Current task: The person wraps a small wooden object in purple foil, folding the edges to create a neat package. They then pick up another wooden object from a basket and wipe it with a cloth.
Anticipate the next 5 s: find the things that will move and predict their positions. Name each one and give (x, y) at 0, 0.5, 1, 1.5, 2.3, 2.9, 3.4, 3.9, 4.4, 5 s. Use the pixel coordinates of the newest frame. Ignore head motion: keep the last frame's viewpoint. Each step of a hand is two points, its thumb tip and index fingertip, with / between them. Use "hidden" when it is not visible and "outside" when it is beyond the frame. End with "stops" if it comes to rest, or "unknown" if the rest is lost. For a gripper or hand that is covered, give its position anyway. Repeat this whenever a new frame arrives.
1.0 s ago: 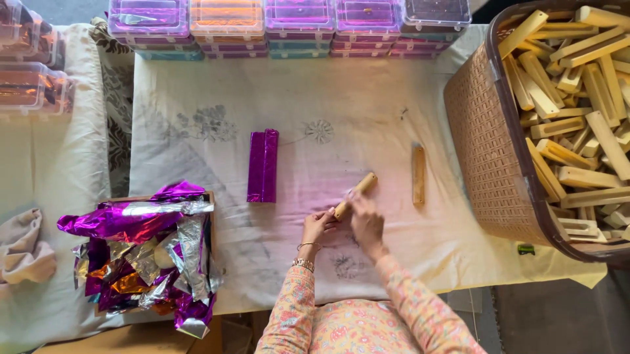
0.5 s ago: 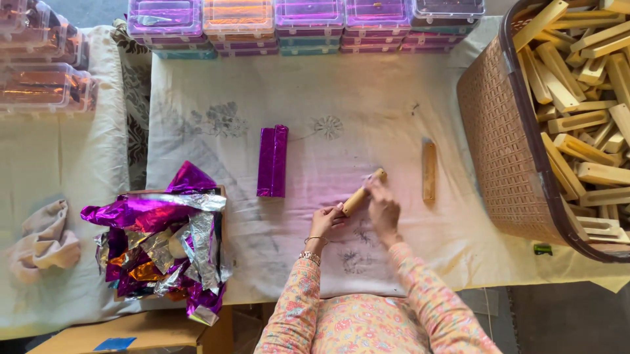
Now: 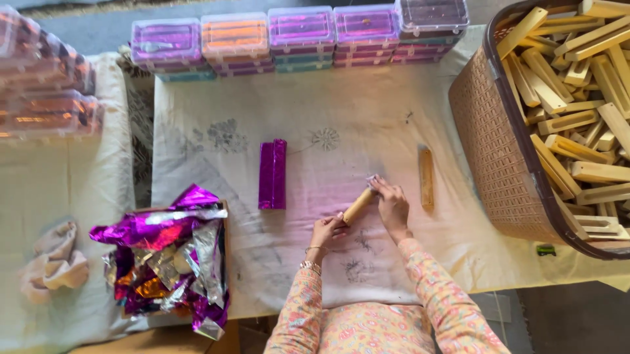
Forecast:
slotted wooden case: (359, 205) (357, 204) (375, 199) (376, 198) (381, 211) (374, 208) (372, 212) (368, 210) (370, 214) (367, 205)
flat wooden lid strip: (426, 178) (426, 178) (426, 178) (426, 178) (430, 173) (376, 205) (371, 208) (367, 206) (370, 210) (367, 203)
small pink-stained cloth: (373, 180) (371, 181) (353, 212) (359, 213) (469, 205) stops
left hand: (340, 213)/(345, 218) (338, 213)/(343, 218) (350, 220)/(347, 197) (351, 221)/(346, 195) (356, 222)/(359, 199) (358, 217)/(349, 182) (358, 218)/(363, 205) (354, 217)/(350, 198) (345, 220)/(339, 199) (347, 211)/(341, 201)
right hand: (381, 193)/(371, 182) (380, 195)/(370, 183) (369, 217)/(363, 209) (363, 222)/(362, 208) (425, 189)/(437, 176) (397, 213)/(392, 195) (392, 217)/(386, 200) (387, 213)/(382, 198) (391, 217)/(386, 201) (393, 202)/(384, 197)

